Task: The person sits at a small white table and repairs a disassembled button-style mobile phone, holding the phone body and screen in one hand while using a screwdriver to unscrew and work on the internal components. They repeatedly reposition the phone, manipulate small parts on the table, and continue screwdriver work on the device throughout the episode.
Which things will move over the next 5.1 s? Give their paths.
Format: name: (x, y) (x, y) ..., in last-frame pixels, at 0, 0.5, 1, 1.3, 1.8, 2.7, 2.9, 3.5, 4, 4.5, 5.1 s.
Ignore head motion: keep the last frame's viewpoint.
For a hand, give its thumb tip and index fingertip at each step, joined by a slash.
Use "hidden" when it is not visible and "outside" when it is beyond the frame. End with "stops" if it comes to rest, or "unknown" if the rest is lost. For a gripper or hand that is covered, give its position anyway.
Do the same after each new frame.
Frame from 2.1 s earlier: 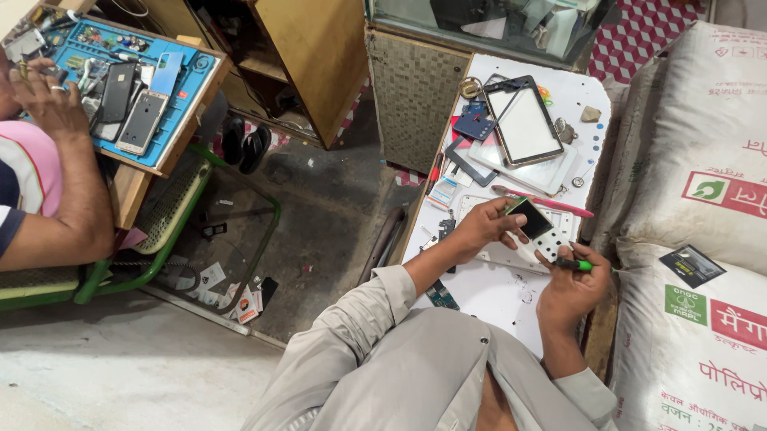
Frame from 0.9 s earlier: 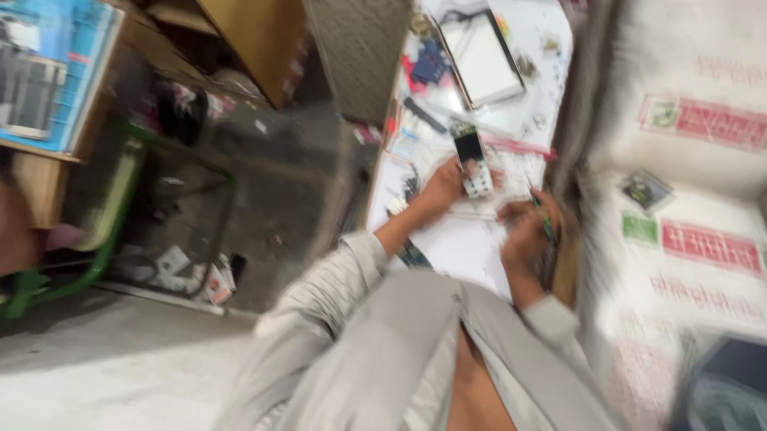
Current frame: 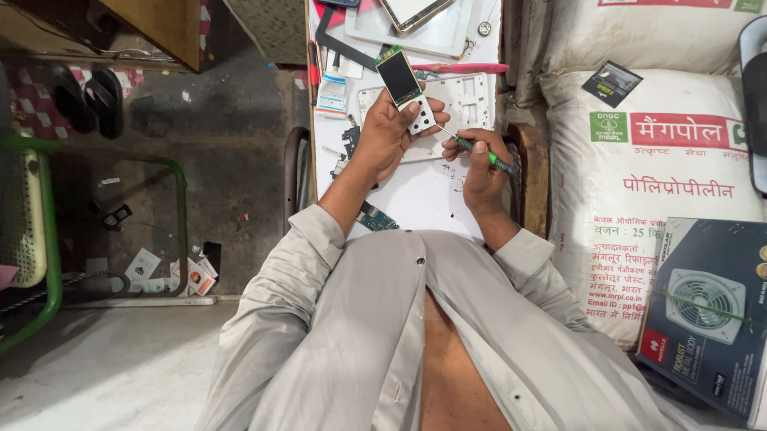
disassembled button phone with screen: (405, 91) (403, 90) (402, 89) (404, 91) (404, 95) (403, 94) (401, 95) (403, 93) (409, 84) (413, 80) (418, 111)
green and black screwdriver: (479, 152) (471, 152) (467, 156) (466, 155) (455, 168) (463, 161) (465, 157) (469, 160) (464, 155) (467, 120) (489, 124)
left hand: (415, 100)/(421, 87) (415, 101)/(419, 87) (414, 102)/(419, 87) (415, 104)/(420, 91) (413, 107)/(420, 96) (414, 104)/(420, 100) (412, 104)/(419, 101) (410, 105)/(421, 101) (423, 97)/(427, 84) (434, 108)/(437, 87) (436, 122)/(436, 110)
right hand: (480, 143)/(461, 135) (462, 143)/(452, 131) (451, 145)/(442, 129) (450, 146)/(442, 128) (441, 154)/(439, 135) (440, 153)/(440, 132) (448, 161)/(442, 131) (455, 160)/(447, 133) (451, 145)/(446, 125) (430, 120)/(444, 110) (457, 121)/(466, 114)

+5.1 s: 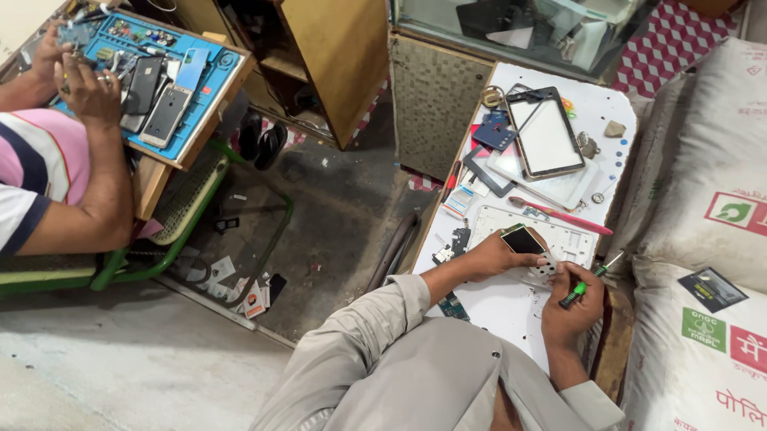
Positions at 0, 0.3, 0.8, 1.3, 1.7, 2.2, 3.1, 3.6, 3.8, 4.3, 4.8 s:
disassembled button phone with screen: (529, 249) (528, 243) (525, 235) (519, 230) (519, 230) (519, 230) (521, 235) stops
green and black screwdriver: (587, 283) (594, 290) (557, 298) (549, 296) (552, 296) (547, 291) (539, 296) (545, 292) (546, 293) (559, 295) (557, 289)
left hand: (542, 263)/(543, 254) (540, 253)/(543, 245) (534, 233)/(548, 230) (528, 226)/(544, 221) (531, 227)/(541, 222) (531, 232)/(536, 215) (521, 226)/(538, 227) (524, 229)/(546, 226) (524, 229)/(546, 227) (525, 225)/(545, 229) (534, 237)/(551, 229)
right hand: (559, 269)/(569, 267) (585, 279)/(589, 262) (555, 285)/(542, 268) (544, 284)/(534, 270) (549, 283)/(541, 269) (541, 279)/(537, 266) (532, 287)/(529, 272) (537, 282)/(534, 268) (539, 281)/(535, 269) (551, 277)/(547, 266) (547, 276)/(554, 258)

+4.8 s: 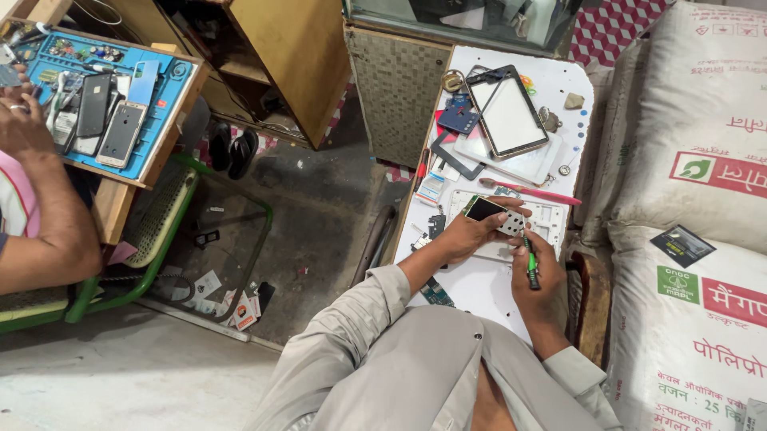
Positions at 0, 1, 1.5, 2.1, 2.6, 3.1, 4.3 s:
green and black screwdriver: (530, 260) (548, 265) (552, 261) (546, 262) stops
left hand: (504, 212)/(520, 202) (502, 222)/(500, 212) (502, 230)/(503, 222) (500, 220)/(503, 212) (498, 221)/(502, 213) (499, 215)/(501, 214) (499, 209)/(499, 211)
right hand: (520, 248)/(524, 230) (535, 256)/(540, 250) (545, 264)/(545, 252) (537, 266)/(538, 251) (533, 266)/(535, 251) (535, 264)/(536, 250) (534, 253)/(532, 251)

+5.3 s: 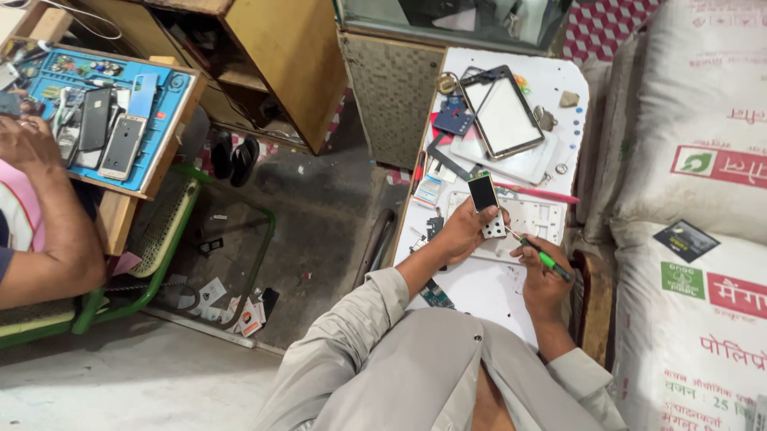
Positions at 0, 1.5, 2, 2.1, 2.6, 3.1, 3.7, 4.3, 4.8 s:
disassembled button phone with screen: (487, 204) (480, 202) (482, 202) (482, 204) (482, 204) (483, 204) (486, 203) (500, 216) (498, 222)
green and black screwdriver: (541, 255) (512, 267) (511, 270) (511, 270) (514, 270) (513, 269) (535, 259) (546, 247) (555, 250)
left hand: (495, 207)/(496, 206) (497, 210)/(493, 208) (499, 213)/(493, 208) (500, 215)/(494, 208) (501, 216)/(495, 208) (501, 213)/(495, 206) (502, 213)/(498, 204) (510, 228)/(518, 211) (510, 234)/(520, 225)
right hand: (526, 250)/(527, 239) (502, 260)/(501, 241) (501, 259)/(500, 244) (502, 259)/(502, 244) (503, 261)/(502, 245) (503, 261)/(502, 244) (515, 248)/(515, 233) (507, 246)/(523, 234) (518, 243)/(532, 236)

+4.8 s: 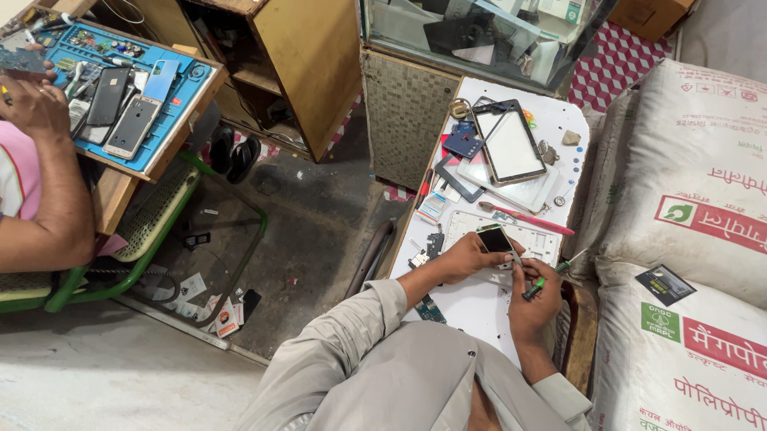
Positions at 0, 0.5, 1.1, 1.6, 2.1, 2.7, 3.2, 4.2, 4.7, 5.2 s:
left hand: (509, 258)/(519, 250) (510, 261)/(520, 251) (510, 258)/(519, 251) (510, 258)/(519, 249) (511, 273)/(522, 254) (510, 281)/(527, 258) (509, 285)/(524, 261) (509, 287)/(520, 261) (509, 277)/(517, 253) (509, 278)/(515, 252)
right hand: (516, 267)/(530, 261) (518, 267)/(532, 263) (518, 267)/(533, 260) (520, 267)/(536, 262) (524, 269)/(541, 263) (525, 269)/(540, 264) (523, 269)/(539, 263) (537, 271)/(543, 261) (566, 288)/(548, 258) (576, 291)/(534, 268)

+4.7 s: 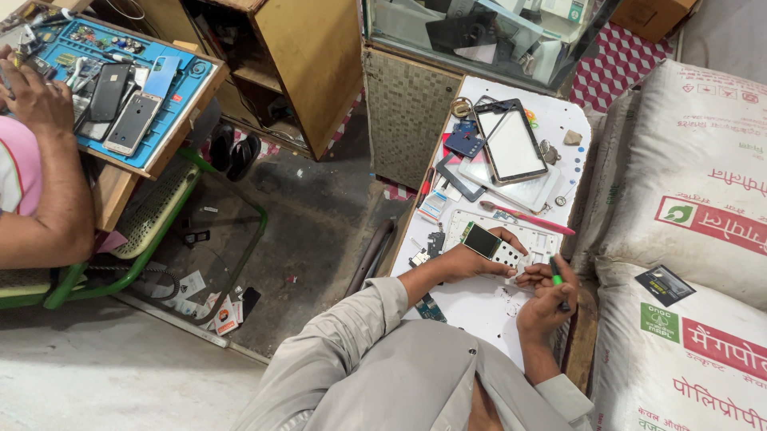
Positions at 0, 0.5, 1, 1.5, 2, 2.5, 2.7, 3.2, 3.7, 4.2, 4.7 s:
disassembled button phone with screen: (493, 247) (491, 246) (491, 247) (492, 249) (493, 245) (496, 233) (497, 226) stops
green and black screwdriver: (556, 279) (548, 283) (554, 283) (555, 284) (560, 282) (550, 287) (545, 288) (532, 290) (530, 292) stops
left hand: (512, 277)/(520, 253) (511, 277)/(517, 252) (512, 278)/(517, 253) (512, 279)/(518, 256) (511, 269)/(517, 256) (512, 260)/(522, 253) (509, 248)/(515, 251) (503, 234)/(506, 244) stops
right hand: (568, 288)/(550, 258) (578, 291)/(537, 267) (590, 290)/(546, 272) (588, 286)/(546, 273) (583, 275)/(552, 274) (570, 283)/(541, 274) (559, 285)/(537, 272) (537, 284)/(523, 267) (529, 284)/(520, 267) (523, 285)/(518, 267) (518, 284)/(520, 266)

